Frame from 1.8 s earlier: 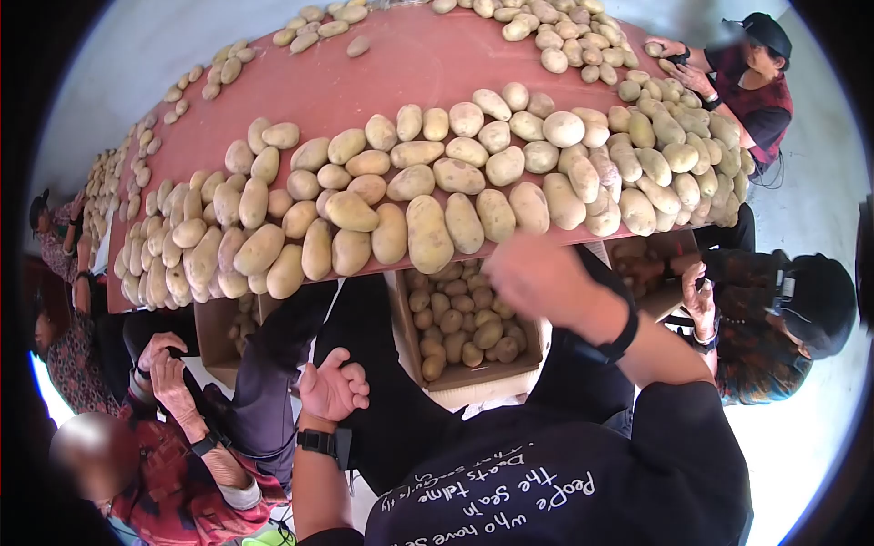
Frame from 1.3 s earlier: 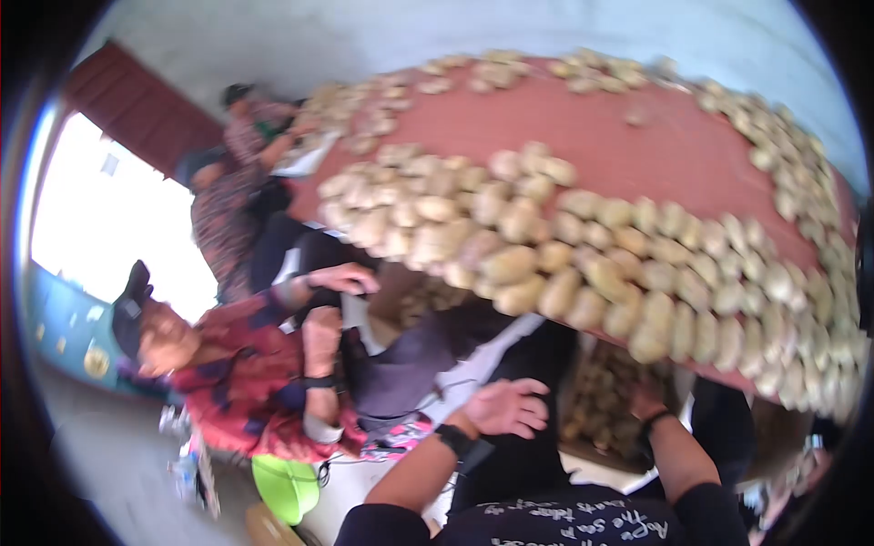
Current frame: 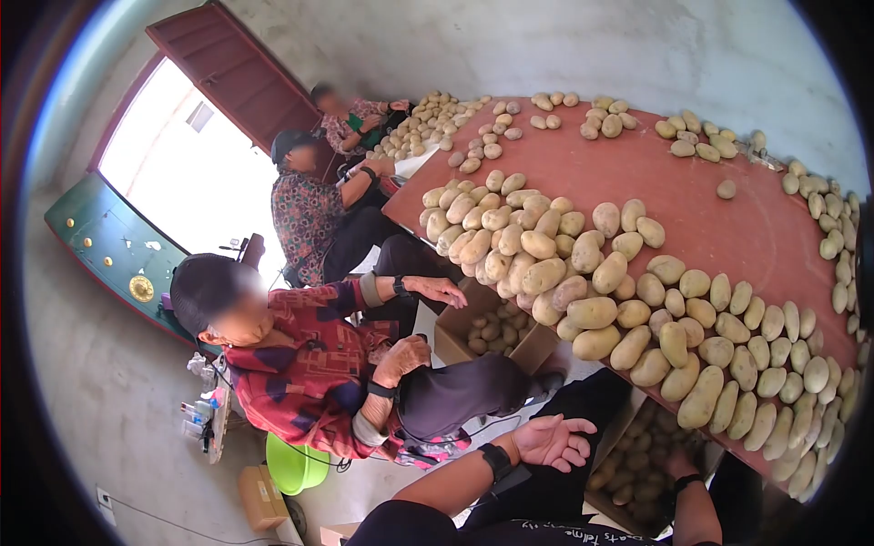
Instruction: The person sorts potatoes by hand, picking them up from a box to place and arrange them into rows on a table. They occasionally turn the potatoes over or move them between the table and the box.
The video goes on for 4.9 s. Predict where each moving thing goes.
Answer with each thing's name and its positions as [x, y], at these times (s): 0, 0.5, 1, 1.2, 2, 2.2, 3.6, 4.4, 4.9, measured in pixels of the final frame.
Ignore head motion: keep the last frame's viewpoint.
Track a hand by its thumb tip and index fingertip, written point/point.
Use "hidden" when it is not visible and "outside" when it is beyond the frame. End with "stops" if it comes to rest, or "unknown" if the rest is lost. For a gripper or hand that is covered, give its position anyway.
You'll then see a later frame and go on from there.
small round tan potato: hidden hidden [649, 525] [716, 469] [784, 397] stops
blotchy pale potato: hidden [644, 475] [641, 500] [632, 490] [633, 489] [648, 487] [778, 425] stops
left hand: [560, 413]/[593, 428] [599, 433]/[625, 432] [644, 496]/[653, 497] [642, 488]/[649, 494] [640, 485]/[650, 488] [648, 486]/[664, 486] [775, 445]/[780, 424] [785, 423]/[795, 374] unknown
right hand: [650, 460]/[666, 444] [648, 485]/[652, 478] [660, 520]/[650, 511] [730, 489]/[722, 473] [793, 401]/[797, 396] [734, 468]/[745, 454] [781, 454]/[800, 432] [774, 461]/[796, 448] [768, 457]/[795, 440]

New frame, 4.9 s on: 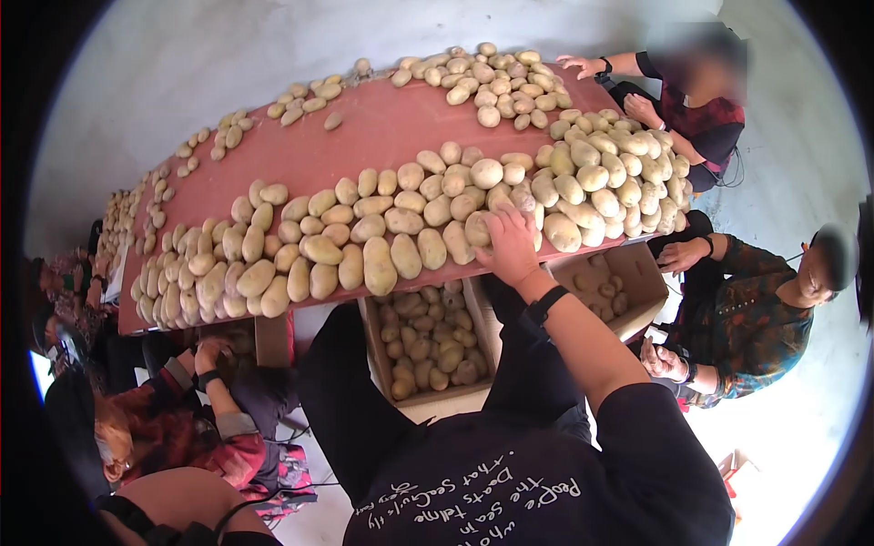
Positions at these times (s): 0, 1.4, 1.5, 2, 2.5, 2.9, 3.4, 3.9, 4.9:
pale oval potato: hidden hidden hidden hidden hidden [397, 350] [448, 149] stops
right hand: [478, 248]/[487, 218] [426, 357]/[423, 347] [423, 354]/[421, 343] [420, 347]/[418, 341] [423, 345]/[423, 345] [407, 348]/[399, 336] [455, 150]/[460, 138] [478, 183]/[475, 169] [397, 393]/[395, 384]

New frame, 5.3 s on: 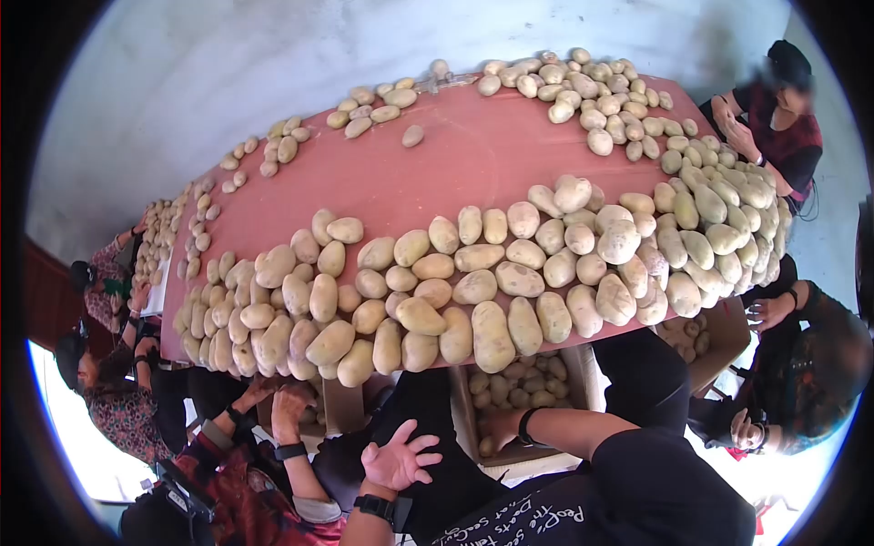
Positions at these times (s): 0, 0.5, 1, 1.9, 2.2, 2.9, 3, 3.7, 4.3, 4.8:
plump beige potato: hidden hidden [538, 289] [546, 206] stops
smooth yellow potato: hidden [494, 445] [537, 332] [580, 208] stops
right hand: [493, 453]/[488, 439] [500, 456]/[504, 441] [554, 370]/[549, 324] [597, 209]/[592, 202] [508, 439]/[508, 436] [493, 344]/[502, 333] [497, 344]/[507, 335] [488, 355]/[495, 346] [491, 350]/[497, 336] [553, 449]/[543, 409]

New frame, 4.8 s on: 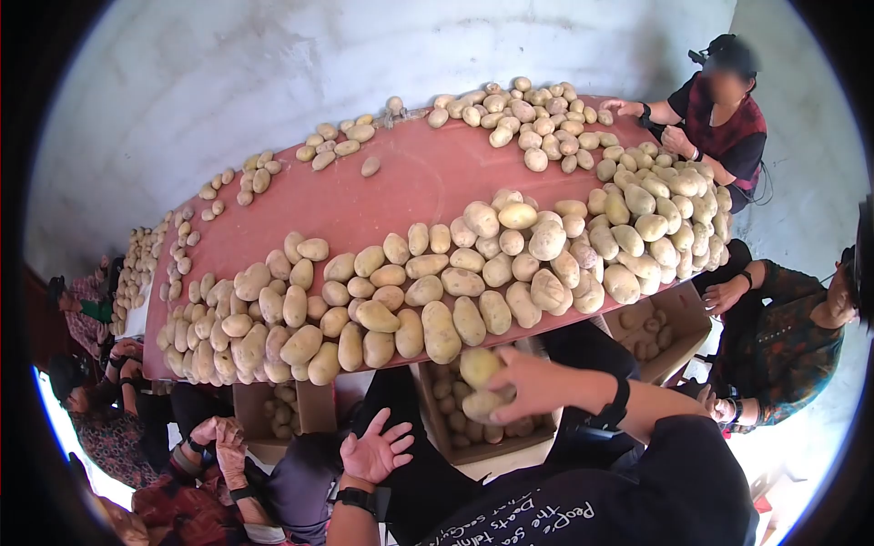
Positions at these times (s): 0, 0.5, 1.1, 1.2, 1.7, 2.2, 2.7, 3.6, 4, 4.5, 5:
large yellow potato: [479, 366] [469, 244] [477, 245] stops
dusty brown oblong potato: [485, 404] [467, 270] [503, 286] stops
pale yellow potato: hidden hidden hidden hidden hidden hidden hidden hidden hidden [484, 387] [509, 223]
pale oblong potato: hidden hidden hidden hidden hidden hidden hidden hidden hidden [503, 407] [523, 255]
right hand: [498, 418]/[487, 386] [472, 289]/[479, 266] [494, 236]/[482, 203] [473, 148]/[437, 94] [359, 36]/[363, 35] [494, 452]/[503, 451] [452, 406]/[453, 384] [439, 401]/[444, 389] [452, 400]/[442, 375] [499, 396]/[472, 373] [520, 244]/[508, 210]

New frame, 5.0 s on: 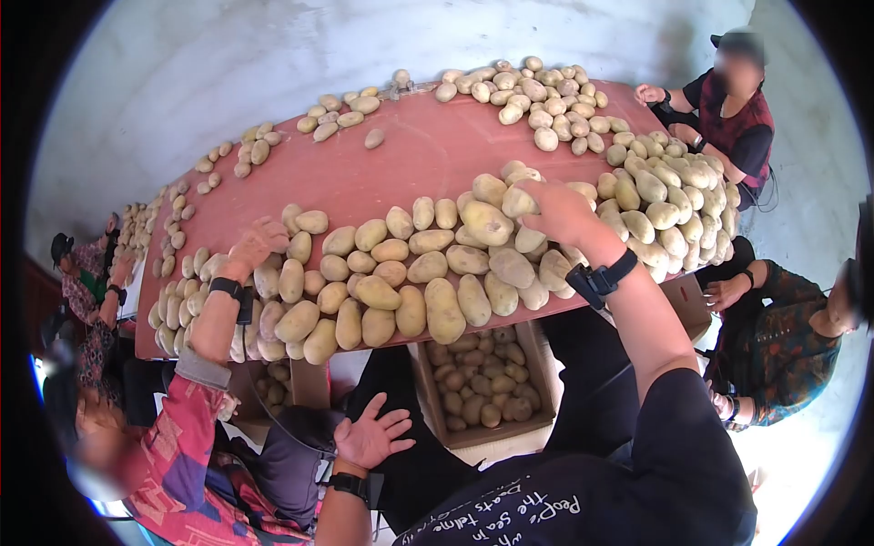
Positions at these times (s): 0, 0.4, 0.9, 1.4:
right hand: [532, 222]/[521, 186] [519, 217]/[514, 193] [511, 380]/[513, 378] [498, 384]/[491, 372]

